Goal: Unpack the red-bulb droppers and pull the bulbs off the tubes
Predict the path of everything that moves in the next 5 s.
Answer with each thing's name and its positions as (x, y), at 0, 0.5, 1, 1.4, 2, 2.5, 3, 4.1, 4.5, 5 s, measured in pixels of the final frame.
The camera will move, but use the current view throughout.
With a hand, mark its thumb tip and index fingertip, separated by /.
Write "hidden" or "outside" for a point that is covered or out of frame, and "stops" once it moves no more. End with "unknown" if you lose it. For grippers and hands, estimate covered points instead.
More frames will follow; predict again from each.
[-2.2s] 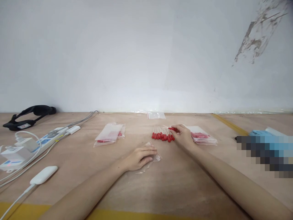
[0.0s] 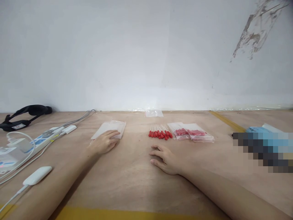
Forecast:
clear zip bag: (114, 129) (118, 127) (129, 130) stops
clear zip bag: hidden (110, 130) (137, 143) (138, 145) (138, 145) (148, 153) (147, 155) (145, 154) stops
red-bulb dropper: hidden hidden hidden hidden hidden hidden (150, 150) (156, 149) (167, 119) (146, 132)
left hand: (117, 143)/(119, 143) (118, 132)/(118, 134) (148, 150)/(147, 156) (150, 152)/(151, 155) (149, 150)/(149, 153) (146, 155)/(152, 146) (145, 159)/(149, 149) (144, 157)/(146, 152) stops
right hand: (153, 162)/(149, 155) (153, 163)/(149, 155) (156, 155)/(149, 153) (154, 153)/(153, 155) (153, 152)/(152, 154) (162, 153)/(160, 155) (156, 153)/(156, 148) (160, 149)/(160, 147) (169, 118)/(171, 118) (144, 135)/(145, 135)

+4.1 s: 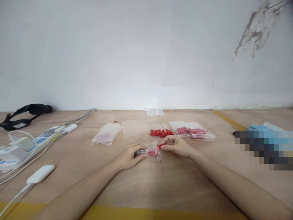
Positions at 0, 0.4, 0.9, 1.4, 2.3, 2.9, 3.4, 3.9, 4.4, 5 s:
clear zip bag: (148, 152) (146, 151) (146, 151) (147, 151) (148, 153) (149, 153) (147, 152) (149, 158) (140, 159) (131, 143)
red-bulb dropper: (158, 147) (169, 117) (148, 131) (149, 131) (149, 131) (149, 131) (149, 131) (149, 131) hidden hidden
bunch of red-bulb droppers: (151, 153) (150, 152) (149, 152) (150, 152) (157, 153) (164, 153) (168, 145) (179, 118) (153, 131) (156, 132)
left hand: (146, 155)/(149, 150) (145, 155)/(147, 150) (145, 155)/(147, 151) (145, 155)/(147, 150) (147, 159)/(152, 146) (147, 160)/(151, 147) (145, 161)/(145, 151) (149, 165)/(159, 153) (140, 150)/(141, 141) (132, 135)/(128, 130)
right hand: (162, 147)/(162, 145) (171, 116)/(173, 116) (146, 134)/(147, 134) (162, 137)/(162, 139) (162, 157)/(161, 153) (165, 158)/(164, 155) (170, 151)/(167, 145) (181, 115)/(179, 115) (152, 132)/(151, 133) (160, 136)/(160, 131)

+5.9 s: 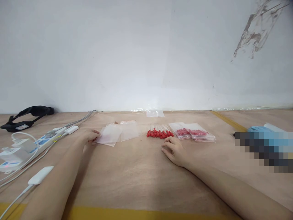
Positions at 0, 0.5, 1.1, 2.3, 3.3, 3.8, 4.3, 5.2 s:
clear zip bag: (106, 136) (120, 145) (149, 163) (157, 157) (156, 158) (157, 160) (158, 159) (157, 156)
right hand: (164, 149)/(163, 147) (164, 149)/(163, 148) (161, 161)/(156, 148) (154, 150)/(151, 150) (151, 148)/(149, 149) (150, 150)/(149, 152) (156, 146)/(152, 143) (166, 158)/(163, 152)

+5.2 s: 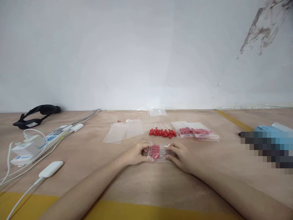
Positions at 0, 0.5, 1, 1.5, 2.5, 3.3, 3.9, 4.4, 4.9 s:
bunch of red-bulb droppers: hidden hidden (154, 148) (147, 145) (133, 126) (146, 130) (148, 129) stops
left hand: (155, 161)/(157, 148) (154, 160)/(157, 151) (154, 151)/(156, 150) (149, 148)/(150, 147) (133, 123)/(132, 123) (149, 129)/(146, 128) (152, 133)/(150, 130) (147, 142)/(147, 143) (154, 154)/(155, 149)

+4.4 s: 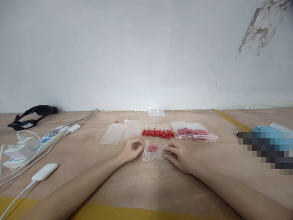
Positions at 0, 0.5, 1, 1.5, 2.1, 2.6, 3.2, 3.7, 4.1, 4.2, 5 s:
clear zip bag: (155, 152) (156, 154) (157, 155) (155, 154) (153, 154) (152, 154) (152, 155) (151, 157) (116, 138) (115, 135) (114, 131)
small bunch of red-bulb droppers: (154, 148) (154, 148) (151, 152) (143, 145) (141, 123) (146, 128) (146, 129) hidden hidden hidden hidden
left hand: (144, 143)/(145, 144) (151, 156)/(153, 151) (151, 154)/(149, 152) (143, 146)/(143, 144) (141, 125)/(143, 124) (147, 130)/(149, 124) (144, 146)/(148, 135) (145, 153)/(147, 144) (120, 129)/(122, 133) (121, 125)/(124, 129) (129, 135)/(130, 127)
right hand: (167, 156)/(163, 151) (168, 158)/(162, 150) (168, 158)/(162, 150) (168, 158)/(163, 151) (167, 163)/(161, 151) (167, 163)/(160, 151) (166, 164)/(159, 151) (169, 168)/(160, 151) (171, 156)/(165, 147) (171, 155)/(165, 147) (199, 132)/(196, 132)

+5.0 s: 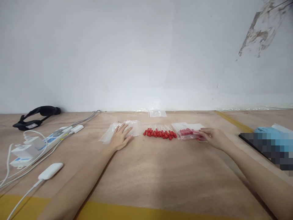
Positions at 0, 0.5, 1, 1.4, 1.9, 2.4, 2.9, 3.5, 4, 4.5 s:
clear zip bag of red-bulb droppers: (201, 131) (195, 129) (150, 158) (148, 155) (149, 157) (148, 157) (148, 155) (147, 155) (147, 156) (152, 154)
left hand: (131, 135)/(132, 128) (133, 135)/(135, 128) (153, 144)/(156, 138) (156, 159)/(159, 145) (158, 151)/(163, 151) (160, 156)/(163, 155) (157, 151)/(161, 152) (156, 150)/(157, 153) (151, 146)/(156, 148) (150, 156)/(153, 145)
right hand: (201, 133)/(198, 133) (204, 128)/(201, 127) (156, 141)/(158, 145) (158, 156)/(156, 148) (156, 158)/(163, 148) (156, 157)/(165, 151) (158, 153)/(164, 148) (161, 152)/(160, 156) (163, 154)/(160, 156) (160, 151)/(156, 150)

